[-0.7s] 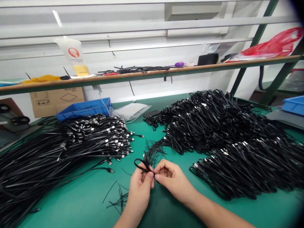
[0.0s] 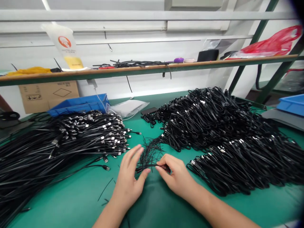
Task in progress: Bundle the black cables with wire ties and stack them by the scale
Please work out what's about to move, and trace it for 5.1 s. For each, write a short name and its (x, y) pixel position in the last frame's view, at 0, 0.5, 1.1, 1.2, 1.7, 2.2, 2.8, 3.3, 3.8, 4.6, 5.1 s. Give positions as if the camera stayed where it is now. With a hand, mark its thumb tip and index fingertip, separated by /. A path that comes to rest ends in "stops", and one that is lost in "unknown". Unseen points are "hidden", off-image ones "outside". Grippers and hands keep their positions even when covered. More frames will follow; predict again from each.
black USB cable: (153, 166) (150, 166) (136, 163) (138, 162) (147, 165) (151, 167) (153, 168) (152, 176) (156, 177) (153, 180) (148, 175)
black wire tie: hidden hidden (164, 168) (164, 164) (159, 164) (153, 169) (151, 172) hidden hidden (155, 183) (152, 176)
left hand: (147, 167)/(144, 149) (146, 166)/(149, 168) (137, 162)/(138, 166) (138, 162)/(139, 166) (147, 167)/(145, 164) (152, 169)/(150, 168) (154, 172)/(150, 172) (158, 176)/(152, 180) (155, 173)/(156, 176) (159, 183)/(153, 182) (152, 174)/(148, 175)
right hand: (158, 167)/(158, 170) (157, 167)/(154, 163) (172, 160)/(169, 165) (174, 160)/(168, 164) (160, 161)/(157, 162) (155, 171)/(158, 175) (157, 179)/(150, 181) (157, 175)/(150, 177) (161, 177)/(158, 183) (159, 182)/(155, 186) (156, 180)/(152, 175)

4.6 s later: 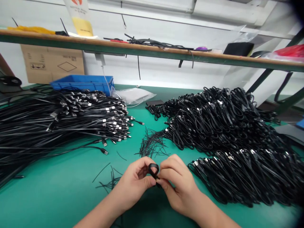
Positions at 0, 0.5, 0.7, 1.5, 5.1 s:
black USB cable: (155, 174) (149, 167) (152, 171) (153, 170) outside
black wire tie: (157, 178) (153, 169) (154, 173) (154, 170) hidden
left hand: (162, 179)/(154, 176) (154, 167)/(149, 167) (158, 171)/(152, 170) (158, 169)/(153, 169) unknown
right hand: (161, 178)/(157, 181) (158, 174)/(154, 169) (162, 173)/(154, 176) (161, 173)/(154, 173) outside

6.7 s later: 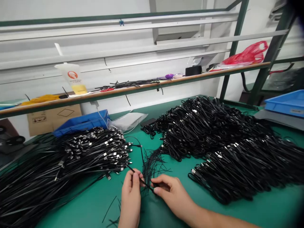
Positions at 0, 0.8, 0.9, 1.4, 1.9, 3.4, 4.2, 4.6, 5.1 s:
black USB cable: (144, 182) (140, 180) (136, 178) (143, 171) (153, 182) (145, 183) (154, 176) (157, 189) (152, 182)
left hand: (138, 171)/(140, 175) (134, 170)/(134, 175) (123, 168)/(121, 172) (129, 169)/(127, 175) (146, 174)/(146, 179) (135, 187)/(137, 191) (140, 175)/(141, 179) (155, 181)/(155, 187) (157, 182)/(156, 189)
right hand: (153, 190)/(150, 184) (154, 188)/(149, 189) (156, 187)/(150, 189) (171, 159)/(171, 155) (163, 168)/(159, 171) (165, 162)/(164, 164) (174, 158)/(170, 155) (164, 178)/(160, 177) (158, 183)/(158, 190)

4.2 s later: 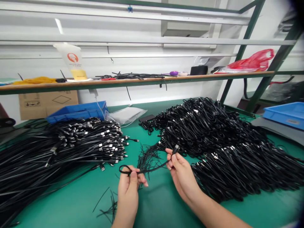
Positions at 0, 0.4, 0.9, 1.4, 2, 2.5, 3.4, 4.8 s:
black USB cable: (150, 170) (152, 183) (147, 176) (149, 179) (146, 177) (151, 177) (139, 167) (152, 174)
black wire tie: hidden hidden hidden hidden hidden hidden (160, 171) (151, 180)
left hand: (136, 168)/(136, 172) (150, 175)/(149, 181) (153, 176)/(151, 183) (155, 179)/(152, 186) (146, 172)/(147, 177) (150, 180)/(153, 168) (136, 168)/(139, 169) (152, 177)/(148, 183)
right hand: (171, 154)/(167, 151) (159, 172)/(156, 171) (153, 177)/(153, 184) (151, 183)/(154, 172) (151, 179)/(158, 186) (158, 178)/(160, 186) (165, 167)/(164, 171) (156, 187)/(148, 189)

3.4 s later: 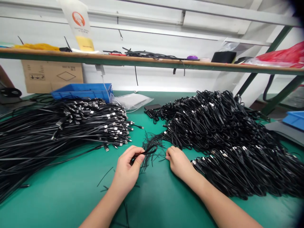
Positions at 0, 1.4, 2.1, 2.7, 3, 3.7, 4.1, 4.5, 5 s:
black USB cable: (144, 153) (159, 162) (162, 169) (158, 167) (160, 175) (160, 176) (159, 176) (160, 178) (161, 184)
black wire tie: (163, 159) (157, 167) (157, 174) (158, 167) (162, 169) (162, 174) (161, 172) (163, 175) (163, 180)
left hand: (142, 154)/(144, 154) (159, 165)/(154, 169) (162, 171)/(157, 175) (157, 168)/(161, 169) (161, 165)/(163, 173) (165, 172)/(159, 174) (161, 170)/(158, 174) (163, 173)/(158, 178) (166, 179)/(160, 183)
right hand: (169, 156)/(167, 159) (161, 174)/(153, 175) (165, 170)/(153, 170) (163, 172)/(157, 173) (167, 170)/(162, 174) (166, 175)/(163, 176) (167, 172)/(162, 175) (167, 177)/(167, 185) (167, 184)/(166, 188)

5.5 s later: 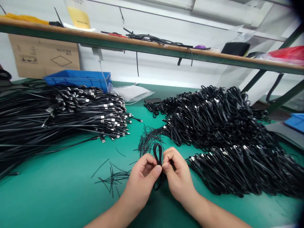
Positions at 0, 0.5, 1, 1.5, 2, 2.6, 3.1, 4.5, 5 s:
black USB cable: (159, 165) (156, 167) (159, 173) (160, 173) (156, 165) (157, 163) (156, 167) (203, 162) outside
black wire tie: (161, 165) (158, 163) (160, 170) (160, 173) (158, 167) (158, 169) (157, 170) hidden hidden
left hand: (163, 165)/(157, 170) (159, 160)/(153, 165) (163, 167)/(156, 174) (164, 174)/(161, 170) (158, 164)/(154, 166) (159, 165)/(155, 168) (163, 168)/(157, 168) unknown
right hand: (164, 161)/(166, 169) (169, 163)/(159, 163) (163, 174)/(164, 177) (165, 176)/(163, 179) (160, 167)/(159, 173) (158, 163)/(164, 172) (160, 170)/(162, 173) (211, 166)/(197, 159) outside

